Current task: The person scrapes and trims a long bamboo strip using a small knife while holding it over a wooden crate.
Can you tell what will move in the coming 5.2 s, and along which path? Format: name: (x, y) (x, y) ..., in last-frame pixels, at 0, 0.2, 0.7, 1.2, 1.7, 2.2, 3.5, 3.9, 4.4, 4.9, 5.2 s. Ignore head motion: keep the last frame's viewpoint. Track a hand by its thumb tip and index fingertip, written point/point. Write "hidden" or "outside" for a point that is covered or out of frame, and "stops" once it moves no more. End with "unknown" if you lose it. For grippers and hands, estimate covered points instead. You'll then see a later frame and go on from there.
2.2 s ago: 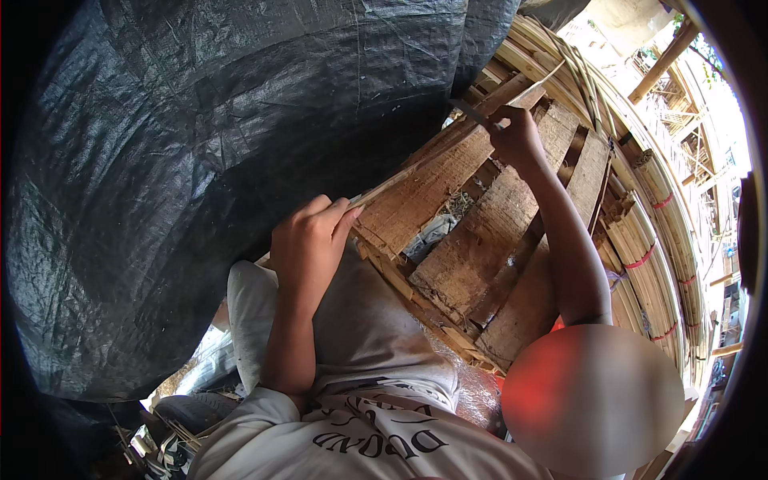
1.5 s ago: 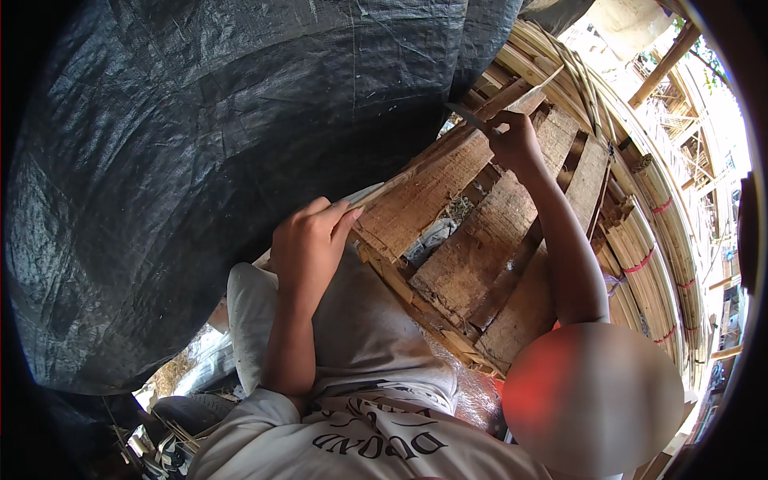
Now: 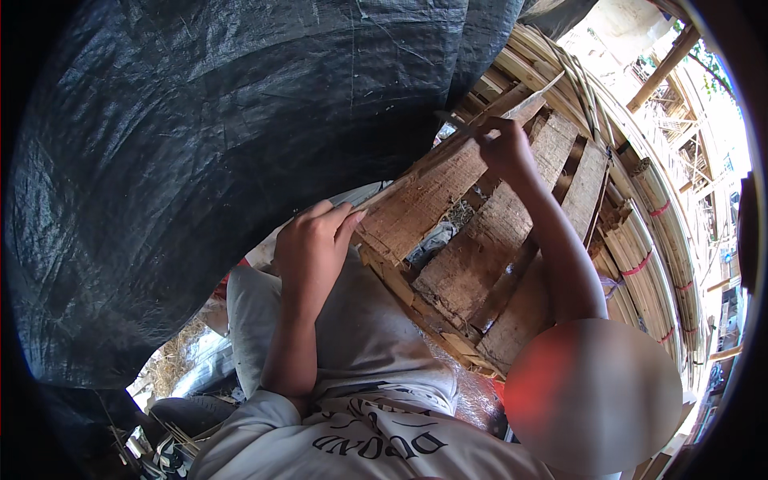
long bamboo strip: (445, 150) (446, 149) (443, 142) (439, 141) (441, 141) (441, 143) (444, 151) (425, 130) (414, 124) (413, 125) (420, 123)
small knife with blue handle: (468, 131) (458, 138) (470, 130) (455, 132) (426, 149) (434, 146) (476, 138) (472, 187) (474, 179) (480, 171) (520, 141)
left hand: (358, 215)/(347, 207) (359, 214)/(348, 205) (352, 206)/(342, 196) (349, 202)/(339, 193) (352, 206)/(342, 197) (354, 207)/(347, 197) (359, 219)/(348, 220) (344, 213)/(332, 218) (333, 212)/(319, 215) (334, 211)/(321, 222) (337, 210)/(326, 215)
right hand: (480, 139)/(474, 136) (467, 141)/(467, 142) (481, 135)/(478, 135) (466, 135)/(466, 137) (446, 150)/(438, 145) (449, 153)/(441, 149) (488, 148)/(487, 145) (490, 175)/(483, 166) (489, 171)/(485, 162) (501, 163)/(498, 156) (518, 149)/(521, 147)

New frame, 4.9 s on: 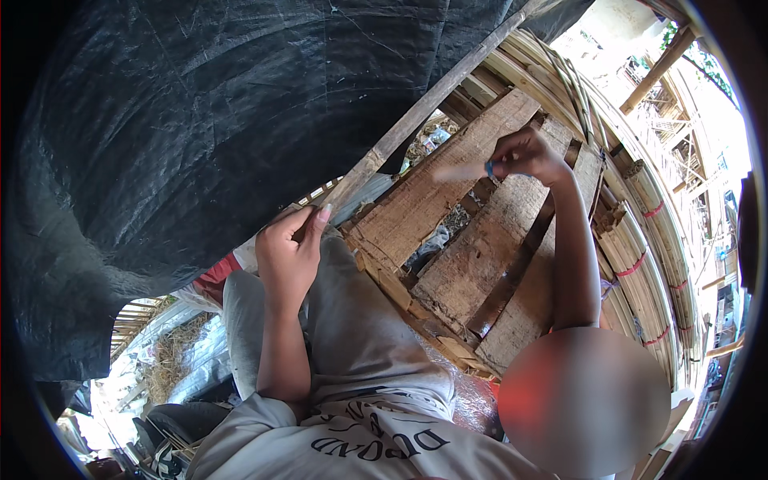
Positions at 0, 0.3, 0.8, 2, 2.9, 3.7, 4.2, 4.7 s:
long bamboo strip: (412, 120) (419, 118) (421, 119) (428, 121) (451, 155) (446, 160) (439, 155) (446, 140)
small knife with blue handle: (478, 170) (517, 142) (528, 137) (547, 112) (456, 145) (453, 156) (459, 130) (463, 122)
left hand: (328, 207)/(315, 218) (332, 206)/(319, 211) (332, 207)/(319, 212) (329, 210)/(316, 215) (356, 217)/(346, 211) (336, 264)/(331, 240) (346, 254)/(335, 235) (346, 236)/(343, 214)
right hand: (499, 163)/(496, 156) (516, 151)/(518, 148) (531, 140)/(539, 145) (548, 116)/(553, 123) (460, 163)/(454, 142) (459, 158)/(465, 151) (469, 139)/(471, 130) (474, 124)/(472, 116)

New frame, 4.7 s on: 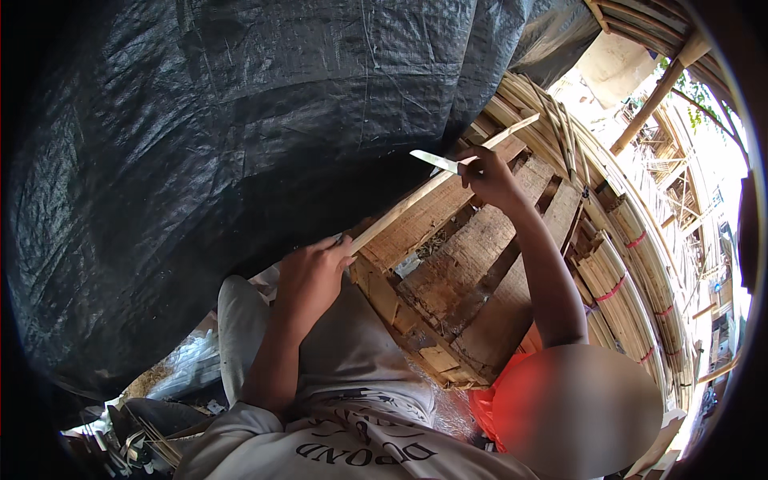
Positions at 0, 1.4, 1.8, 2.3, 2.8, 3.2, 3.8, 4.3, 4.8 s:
long bamboo strip: (434, 182) (421, 188) (421, 188) (420, 190) (422, 193) (422, 190) (432, 195) stops
small knife with blue handle: (450, 166) (440, 172) (430, 176) (429, 178) (423, 182) (424, 180) (438, 182) (454, 176) (453, 178)
right hand: (459, 168)/(458, 160) (445, 176)/(448, 179) (444, 175)/(446, 178) (439, 179)/(443, 182) (427, 196)/(428, 182) (430, 191)/(431, 178) (441, 194)/(442, 183) (461, 181)/(466, 184) (455, 181)/(458, 185)

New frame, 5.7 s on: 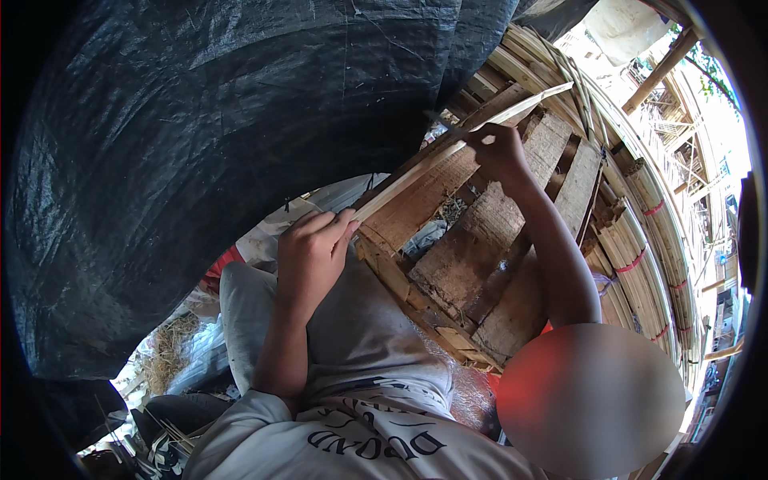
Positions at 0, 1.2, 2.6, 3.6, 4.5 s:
small knife with blue handle: (460, 133) (447, 142) (434, 145) (437, 146) (483, 124)
right hand: (468, 134)/(472, 141) (462, 140)/(464, 149) (454, 143)/(456, 146) (453, 144)/(462, 157) (493, 128)/(500, 143)

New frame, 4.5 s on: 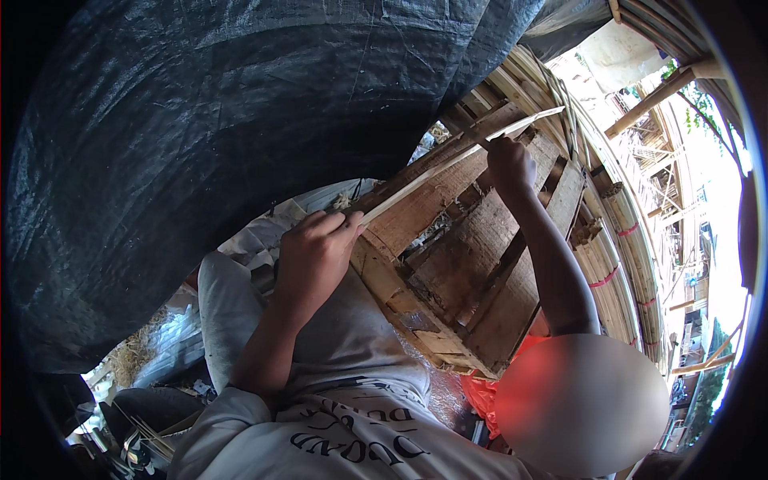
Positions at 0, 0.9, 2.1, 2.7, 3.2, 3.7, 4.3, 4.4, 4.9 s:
long bamboo strip: (444, 162) (442, 158) (442, 162) (445, 165) (442, 168) (442, 168) (444, 162) (442, 159) (433, 117)
small knife with blue handle: (479, 140) (457, 148) (456, 162) (436, 156) (425, 167) (472, 175) (470, 171) (471, 177) (466, 163)
left hand: (357, 230)/(357, 216) (357, 227)/(356, 214) (358, 229)/(358, 213) (358, 232)/(356, 217) (357, 234)/(355, 219) (357, 234)/(354, 218) (353, 228)/(351, 214) (350, 224)/(349, 212) (329, 215)/(328, 199)
right hand: (488, 145)/(492, 159) (466, 154)/(473, 163) (465, 161)/(477, 182) (437, 169)/(440, 159) (441, 176)/(435, 162) (461, 195)/(467, 190) (486, 170)/(483, 167) (485, 173)/(483, 167) (487, 167)/(486, 164)

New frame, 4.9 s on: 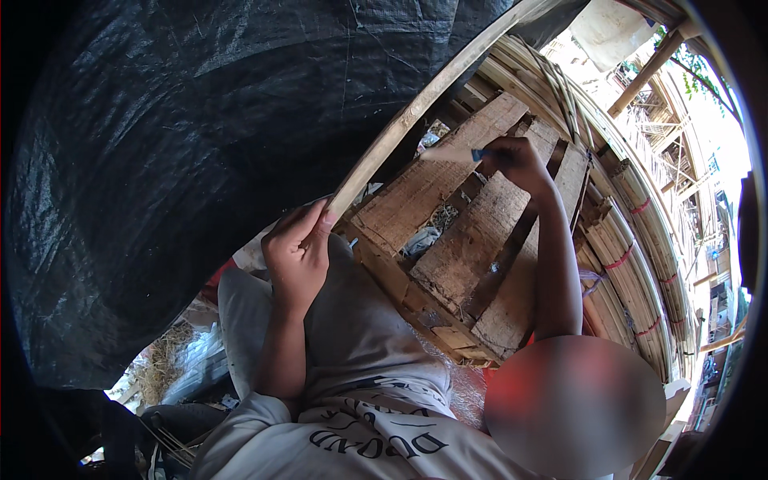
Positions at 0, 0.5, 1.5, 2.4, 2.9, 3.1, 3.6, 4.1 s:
long bamboo strip: (415, 110) (425, 116) (419, 121) (440, 146) (444, 166) (442, 161) (448, 154) (444, 152)
small knife with blue handle: (464, 155) (463, 180) (459, 177) (507, 98) (419, 145) (424, 135) (449, 131) (452, 142)
left hand: (329, 212)/(326, 198) (333, 215)/(332, 200) (334, 213)/(331, 199) (356, 221)/(355, 210) (367, 224)/(369, 209) (356, 223)/(355, 211) (375, 208)/(377, 193) (375, 206)/(372, 196)
right hand: (486, 155)/(484, 153) (487, 162)/(486, 162) (486, 159)/(488, 161) (515, 120)/(511, 119) (443, 158)/(438, 152) (449, 149)/(444, 146) (465, 142)/(467, 129) (461, 149)/(465, 147)

